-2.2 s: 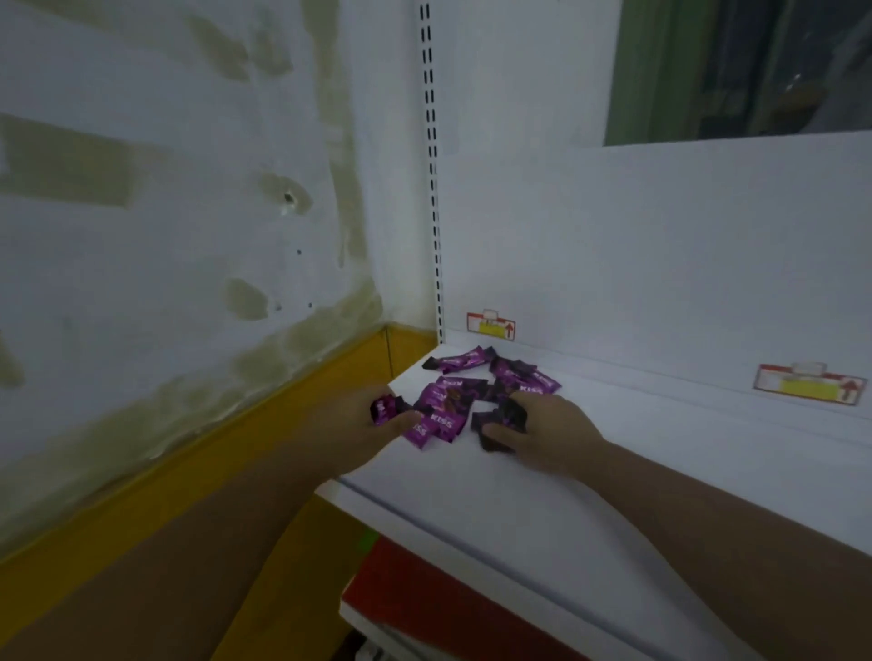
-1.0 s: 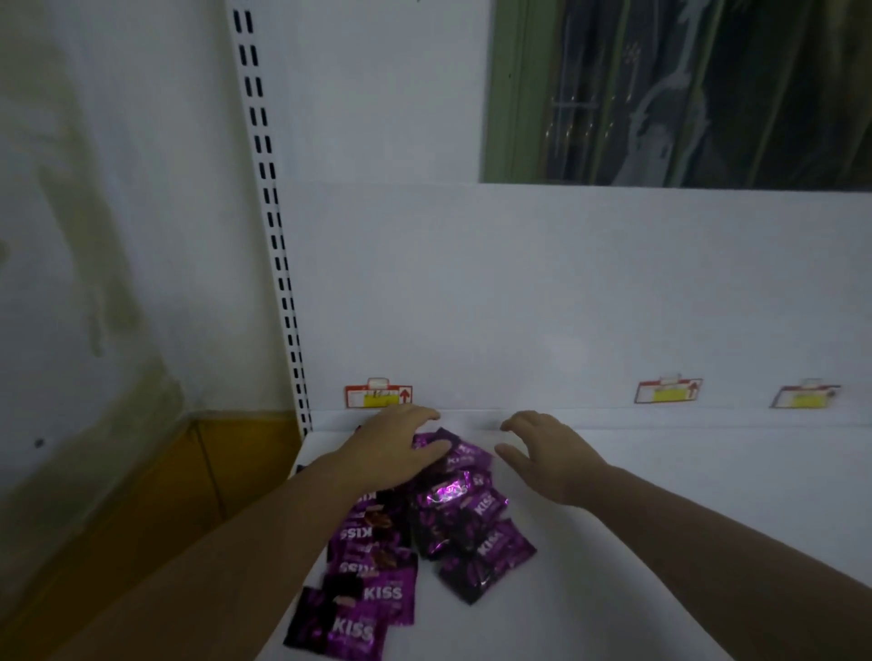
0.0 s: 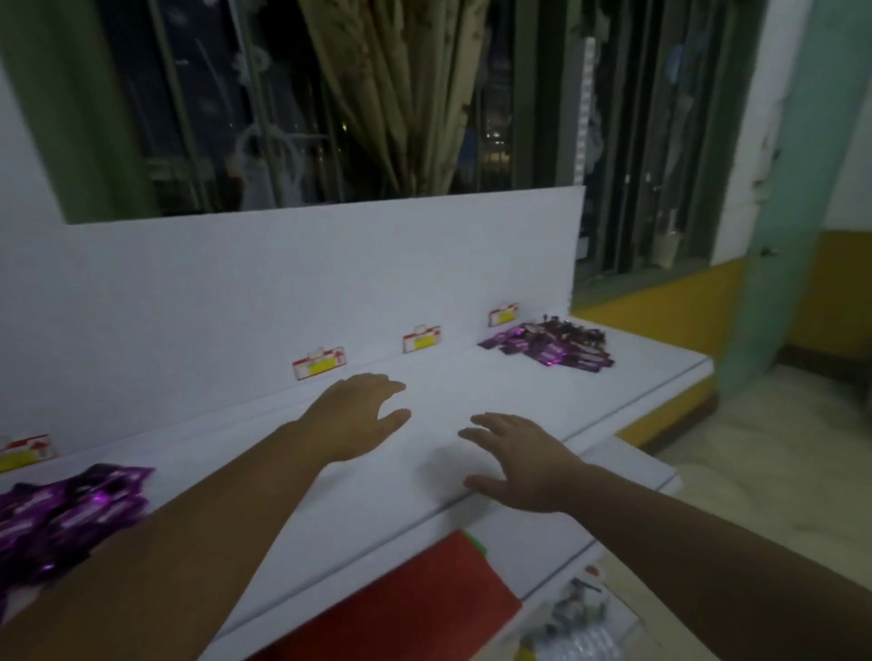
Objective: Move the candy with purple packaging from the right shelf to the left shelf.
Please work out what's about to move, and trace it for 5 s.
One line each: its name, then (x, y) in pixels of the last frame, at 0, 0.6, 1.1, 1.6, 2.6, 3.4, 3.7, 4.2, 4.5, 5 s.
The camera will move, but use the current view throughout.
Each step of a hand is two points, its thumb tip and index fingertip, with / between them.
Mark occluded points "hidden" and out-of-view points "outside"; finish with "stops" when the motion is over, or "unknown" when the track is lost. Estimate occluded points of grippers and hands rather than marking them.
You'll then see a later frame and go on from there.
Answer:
bunch of purple KISS packets: hidden hidden (557, 346) (543, 350) (519, 348) (522, 346) (515, 342) (498, 341) (492, 347) (493, 353)
bunch of purple KISS packets: hidden hidden (593, 357) (575, 363) (546, 315) (544, 295) (533, 303) (511, 337) (509, 333) (517, 307)
left hand: (408, 407)/(405, 380) (533, 367)/(523, 346) (544, 346)/(536, 336) (550, 357)/(541, 351) (523, 347)/(521, 347) (534, 354)/(520, 345) (515, 356)/(510, 345) (499, 346)/(491, 344) (489, 356)/(482, 350) (501, 360)/(484, 361)
right hand: (465, 477)/(458, 424) (570, 413)/(557, 383) (598, 357)/(587, 349) (582, 358)/(584, 363) (545, 324)/(549, 322) (537, 306)/(540, 298) (529, 309)/(534, 305) (512, 340)/(510, 338) (508, 336)/(511, 335) (510, 298)/(512, 303)

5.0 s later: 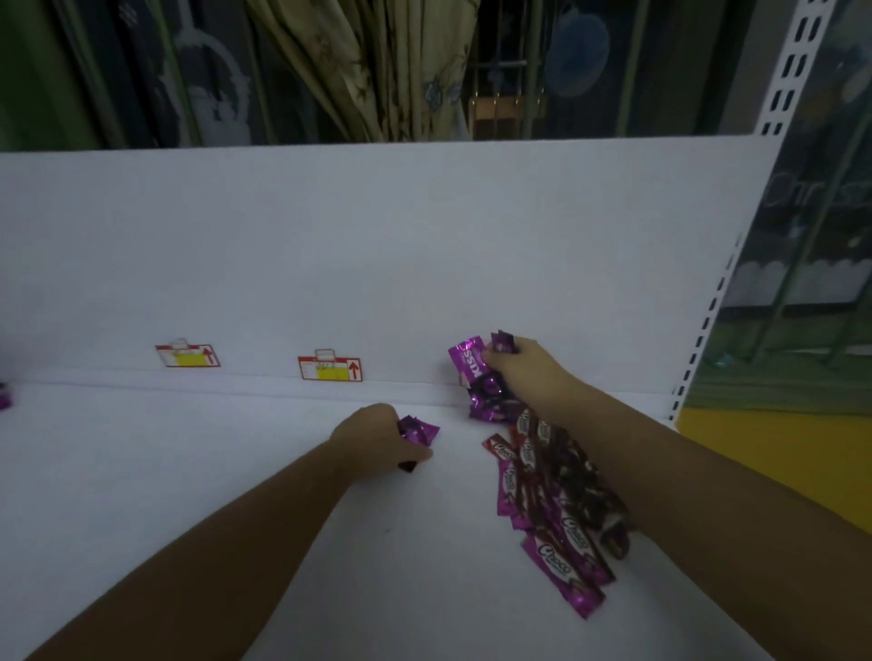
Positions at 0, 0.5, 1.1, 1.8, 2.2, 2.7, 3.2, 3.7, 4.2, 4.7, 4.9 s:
bunch of purple KISS packets: (416, 436) (388, 448) outside outside outside outside outside hidden hidden hidden hidden
bunch of purple KISS packets: (485, 375) (449, 391) (96, 548) outside outside outside outside hidden hidden hidden hidden
left hand: (428, 452)/(398, 440) (399, 475)/(380, 444) outside outside outside outside outside outside outside/(214, 595) (447, 499)/(474, 464) (485, 457)/(500, 434)
right hand: (481, 354)/(478, 365) (413, 373)/(426, 401) (91, 578)/(100, 565) outside outside outside outside outside outside (509, 606)/(523, 547) (593, 519)/(598, 487)

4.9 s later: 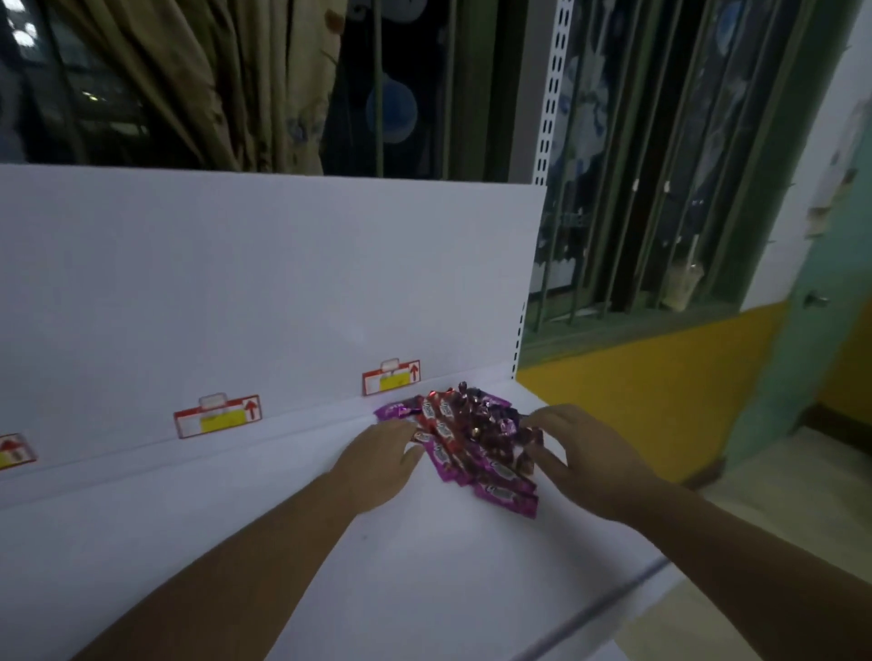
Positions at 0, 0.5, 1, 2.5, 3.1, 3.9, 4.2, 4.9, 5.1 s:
bunch of purple KISS packets: (395, 409) (397, 416) (401, 381) (500, 405) (428, 435) (200, 559) outside hidden hidden
bunch of purple KISS packets: hidden (562, 400) (562, 400) (565, 414) (519, 391) (373, 475) outside hidden hidden
cluster of brown twist-wrapped candies: (490, 424) (490, 424) (470, 428) stops
left hand: (421, 441)/(421, 421) (406, 416)/(401, 418) (399, 377)/(407, 378) (515, 398)/(499, 398) (448, 423)/(445, 422) (216, 576)/(209, 533) outside unknown
right hand: (526, 442)/(519, 422) (521, 410)/(503, 398) (471, 433)/(446, 406) (549, 439)/(527, 413) (496, 403)/(503, 408) (349, 489)/(338, 481) outside unknown

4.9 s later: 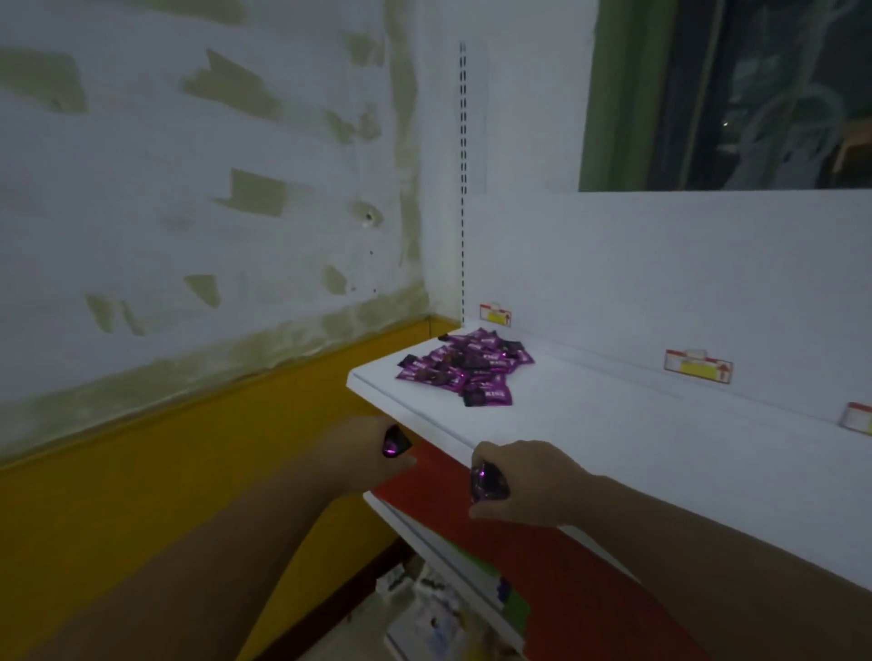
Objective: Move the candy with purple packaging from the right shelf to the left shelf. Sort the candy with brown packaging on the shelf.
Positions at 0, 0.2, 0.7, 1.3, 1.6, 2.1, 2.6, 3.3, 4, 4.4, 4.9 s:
bunch of purple KISS packets: (395, 440) (393, 413) (419, 358) (467, 345) (471, 346) hidden hidden hidden hidden hidden hidden
bunch of purple KISS packets: (488, 481) (461, 427) (469, 351) (487, 331) (491, 339) hidden hidden hidden hidden hidden hidden
left hand: (418, 455)/(400, 445) (418, 425)/(404, 414) (435, 363)/(436, 353) (468, 350)/(485, 345) (472, 349)/(492, 335) (526, 356)/(549, 347) (702, 489)/(742, 466) outside outside outside outside
right hand: (466, 511)/(475, 470) (438, 447)/(456, 429) (476, 343)/(475, 336) (495, 322)/(503, 324) (504, 339)/(519, 339) (521, 394)/(546, 372) (708, 574)/(751, 533) outside outside outside outside

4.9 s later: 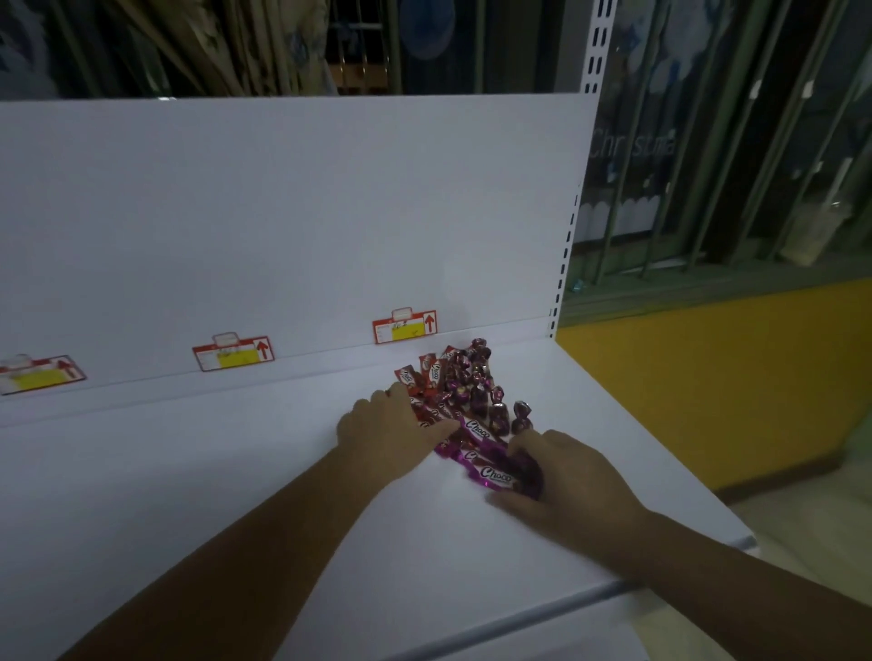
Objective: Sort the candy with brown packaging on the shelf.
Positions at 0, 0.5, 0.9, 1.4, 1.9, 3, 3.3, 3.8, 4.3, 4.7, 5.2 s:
bunch of purple Choco bars: (431, 429) (416, 441) (411, 450) (418, 457) (424, 459) (405, 433) (388, 416) (427, 434) (241, 444) (24, 458) (80, 403)
bunch of purple Choco bars: (496, 472) (486, 466) (520, 437) (478, 472) (503, 439) (529, 398) (553, 373) (574, 389) (397, 425) (238, 439) (265, 414)
left hand: (455, 418)/(401, 396) (434, 442)/(388, 411) (396, 457)/(390, 457) (408, 428)/(390, 448) (425, 467)/(403, 463) (407, 445)/(401, 453) (392, 438)/(399, 431) (428, 452)/(419, 451) (273, 453)/(274, 457) (91, 455)/(56, 485) (138, 408)/(123, 420)
right hand: (486, 495)/(501, 455) (505, 478)/(503, 461) (519, 451)/(517, 454) (462, 477)/(495, 477) (496, 441)/(499, 455) (529, 402)/(518, 402) (531, 363)/(544, 392) (544, 375)/(529, 377) (350, 405)/(370, 420) (185, 415)/(197, 434) (225, 410)/(215, 396)

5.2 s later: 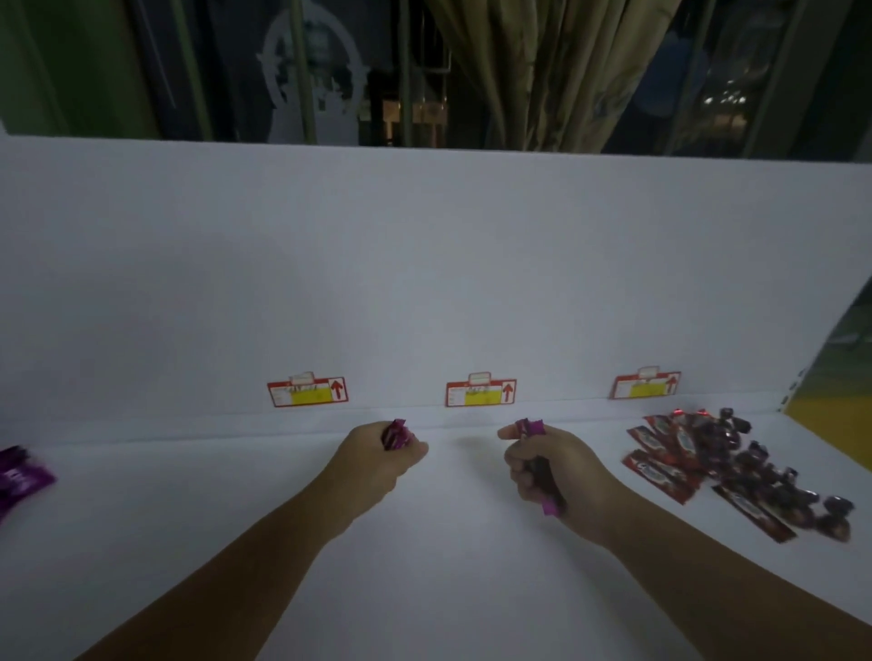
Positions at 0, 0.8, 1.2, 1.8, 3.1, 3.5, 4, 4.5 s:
bunch of purple Choco bars: (396, 435) (235, 446) (219, 464) (233, 494) hidden hidden hidden hidden
bunch of purple Choco bars: (541, 467) (323, 441) (323, 464) stops
bunch of red-brown Choco bars: (665, 467) (665, 467) (665, 467) (665, 467) (665, 467) (665, 467) (662, 473) (685, 475)
red-brown Choco bar: (755, 512) (755, 512) (755, 512) (755, 512) (755, 512) (755, 512) (741, 512) (749, 396)
cluster of brown twist-wrapped candies: (763, 473) (763, 473) (763, 473) (763, 473) (801, 457) outside outside outside
left hand: (421, 442)/(411, 454) (252, 456)/(248, 448) (252, 459)/(267, 419) (531, 554)/(526, 493) (667, 423)/(673, 403) (648, 402)/(659, 405) (659, 483)/(648, 436) (664, 481)/(665, 463)
right hand: (511, 459)/(498, 442) (300, 448)/(305, 450) (319, 459)/(330, 421) (633, 630)/(627, 544) (746, 466)/(735, 452) (782, 459)/(750, 436) (731, 486)/(729, 486) (737, 385)/(736, 387)

